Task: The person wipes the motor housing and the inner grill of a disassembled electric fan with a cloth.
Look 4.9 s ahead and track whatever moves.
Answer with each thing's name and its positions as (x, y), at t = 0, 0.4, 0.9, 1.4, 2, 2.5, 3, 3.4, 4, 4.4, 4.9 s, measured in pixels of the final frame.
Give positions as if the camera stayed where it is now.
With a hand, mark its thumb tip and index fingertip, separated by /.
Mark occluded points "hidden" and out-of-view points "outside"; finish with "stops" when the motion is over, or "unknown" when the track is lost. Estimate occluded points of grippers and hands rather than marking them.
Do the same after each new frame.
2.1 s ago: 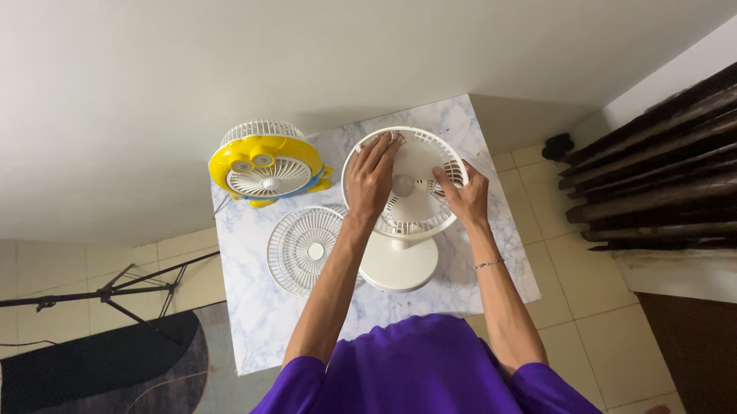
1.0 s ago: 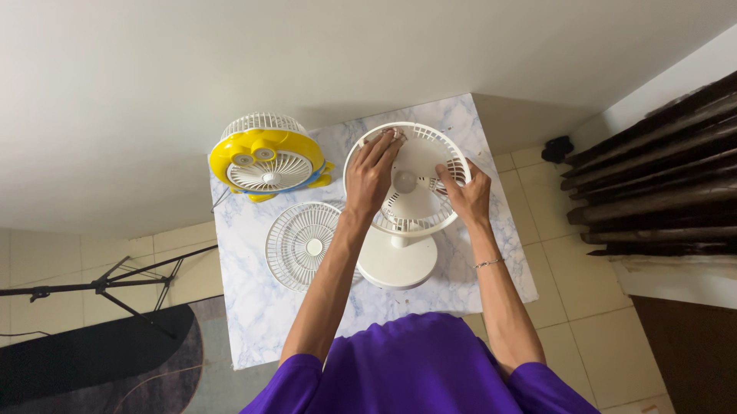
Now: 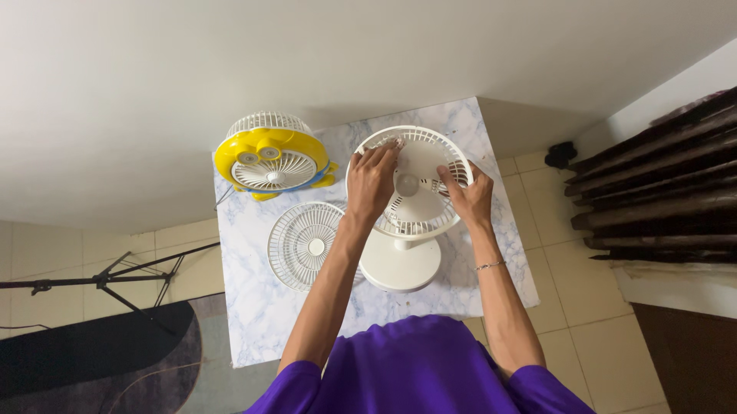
small patterned cloth: (393, 145) (390, 146) (382, 147) (379, 142) (377, 140) (382, 139) (395, 138) (392, 137) (413, 147) (392, 141) (396, 141)
left hand: (392, 162)/(396, 152) (391, 161)/(395, 147) (376, 159)/(378, 150) (376, 161)/(382, 147) (373, 161)/(380, 141) (370, 153)/(381, 137) (386, 152)/(397, 134) (386, 146)/(384, 134) (419, 148)/(417, 137) (394, 141)/(388, 134) (404, 139)/(401, 129)
right hand: (439, 167)/(447, 167) (438, 166)/(446, 164) (439, 166)/(446, 168) (436, 164)/(443, 163) (435, 163)/(442, 164) (434, 163)/(441, 166) (442, 160)/(442, 166) (456, 155)/(443, 171) (463, 161)/(445, 174) (462, 157)/(447, 175) (456, 158)/(443, 177)

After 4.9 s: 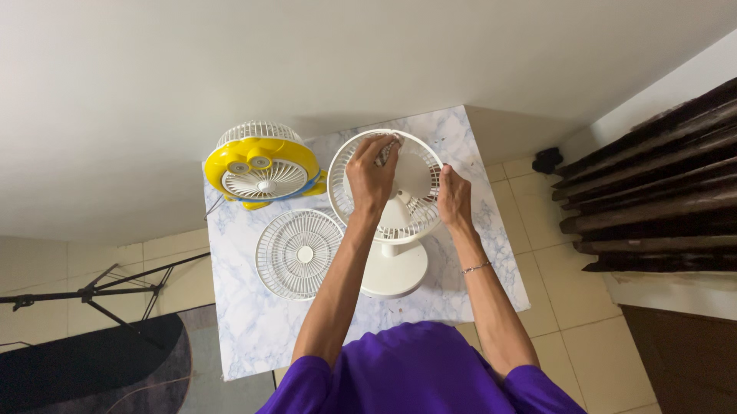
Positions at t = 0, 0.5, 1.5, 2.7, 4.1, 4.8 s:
small patterned cloth: (388, 149) (419, 162) (439, 180) (426, 212) (416, 224) (407, 228)
left hand: (396, 147)/(392, 138) (426, 161)/(427, 149) (442, 198)/(447, 189) (425, 235)/(432, 224) (414, 241)/(422, 231) (412, 246)/(415, 235)
right hand: (447, 165)/(435, 183) (451, 163)/(433, 172) (476, 168)/(439, 163) (463, 173)/(440, 178) (455, 181)/(435, 185) (463, 178)/(438, 181)

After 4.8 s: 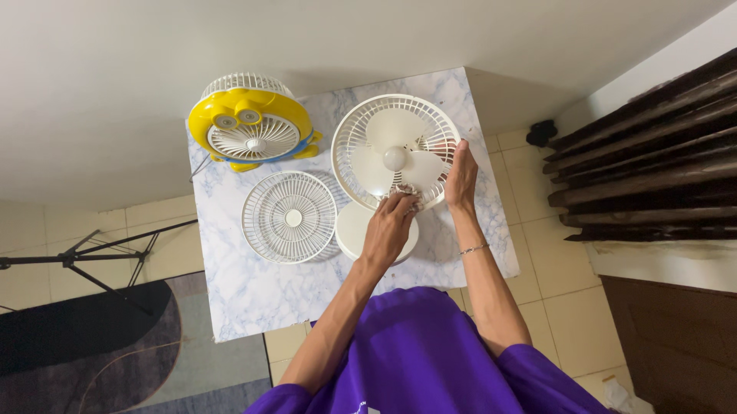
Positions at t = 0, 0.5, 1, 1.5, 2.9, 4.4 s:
small patterned cloth: (408, 194) (423, 188) (426, 174) (425, 170) (372, 173) (400, 179)
left hand: (412, 212)/(415, 201) (422, 204)/(427, 190) (430, 194)/(432, 177) (427, 190)/(431, 173) (369, 199)/(376, 183) (394, 206)/(409, 188)
right hand: (467, 143)/(440, 147) (465, 143)/(440, 146) (464, 133)/(441, 137) (461, 119)/(438, 129) (455, 123)/(438, 133) (453, 125)/(438, 137)

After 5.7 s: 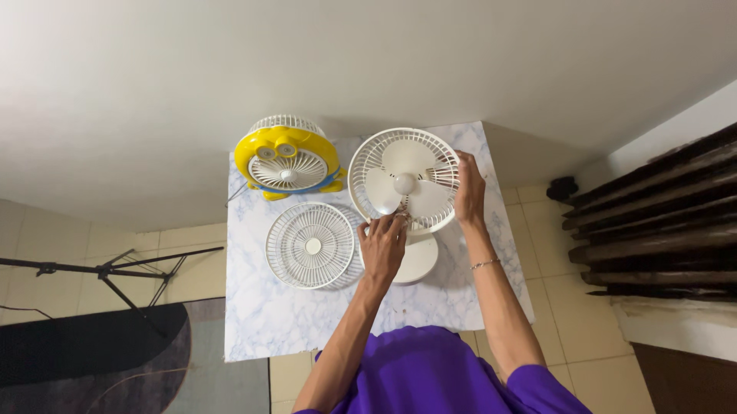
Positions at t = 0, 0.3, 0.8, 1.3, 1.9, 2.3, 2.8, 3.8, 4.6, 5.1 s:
small patterned cloth: (402, 215) (401, 217) (372, 205) (361, 178) (390, 174) (396, 168) (396, 167) (400, 175) (400, 184) (396, 192)
left hand: (404, 227)/(402, 217) (405, 229)/(403, 220) (377, 220)/(380, 207) (366, 187)/(363, 176) (400, 196)/(395, 182) (409, 192)/(404, 181) (407, 192)/(406, 164) (412, 184)/(395, 166) (411, 188)/(394, 173) (409, 194)/(389, 176)
right hand: (466, 160)/(452, 152) (454, 153)/(447, 136) (453, 153)/(443, 144) (454, 153)/(443, 144) (431, 164)/(447, 140) (427, 167)/(444, 139) (441, 155)/(449, 139) (438, 157)/(449, 139) (435, 155)/(446, 140) (447, 150)/(444, 141)

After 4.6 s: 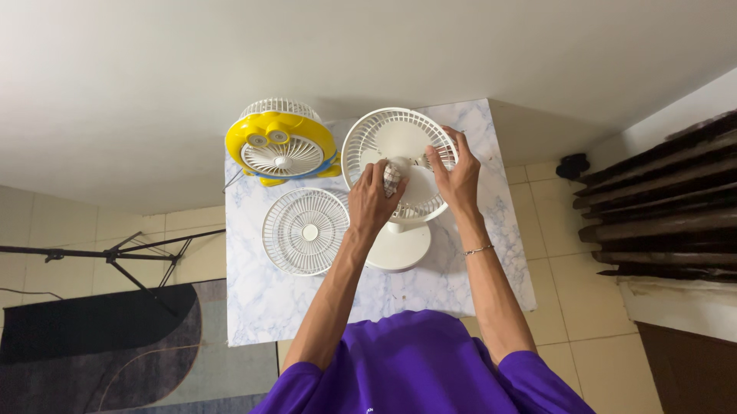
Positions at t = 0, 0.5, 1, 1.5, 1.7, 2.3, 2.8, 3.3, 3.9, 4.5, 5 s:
small patterned cloth: (394, 176) (388, 185) (382, 207) (361, 197) (362, 180) (380, 172) (379, 159) (380, 154) (378, 145) (372, 169) (372, 142)
left hand: (405, 181)/(387, 165) (402, 188)/(382, 168) (392, 197)/(390, 182) (369, 195)/(372, 185) (372, 179)/(359, 161) (370, 185)/(383, 159) (372, 174)/(377, 143) (373, 176)/(384, 146) (375, 175)/(387, 141) (371, 188)/(382, 167) (376, 167)/(386, 146)
right hand: (429, 147)/(441, 131) (441, 143)/(438, 131) (449, 143)/(441, 132) (447, 146)/(438, 134) (443, 146)/(436, 134) (420, 156)/(435, 135) stops

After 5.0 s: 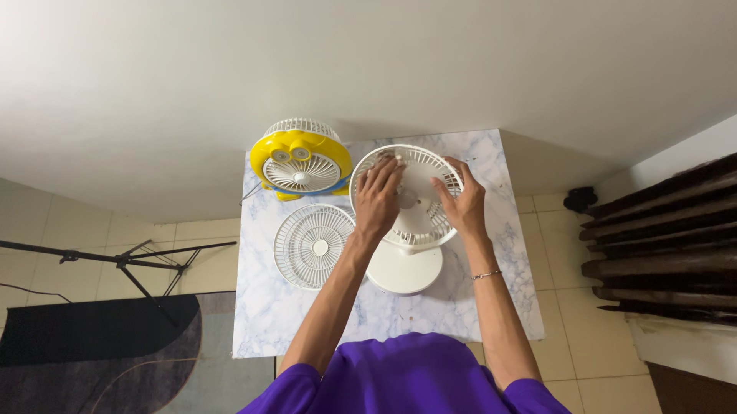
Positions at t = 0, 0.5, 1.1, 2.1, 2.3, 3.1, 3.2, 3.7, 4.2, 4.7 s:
small patterned cloth: (388, 161) (386, 158) (390, 153) (374, 193) (375, 199) (376, 218) (376, 219) (388, 242) (380, 232) (371, 233)
left hand: (391, 185)/(401, 166) (381, 181)/(393, 161) (391, 181)/(396, 151) (382, 205)/(385, 188) (380, 212)/(385, 192) (378, 243)/(381, 222) (378, 244)/(382, 225) (385, 256)/(394, 237) (374, 254)/(384, 231) (366, 243)/(372, 225)
right hand: (431, 179)/(445, 160) (440, 180)/(447, 158) (435, 179)/(445, 158) (446, 168)/(452, 157) (436, 173)/(451, 158) (429, 174)/(444, 160) (434, 174)/(445, 163) (446, 168)/(444, 167) (450, 173)/(448, 169) (447, 175)/(444, 171)

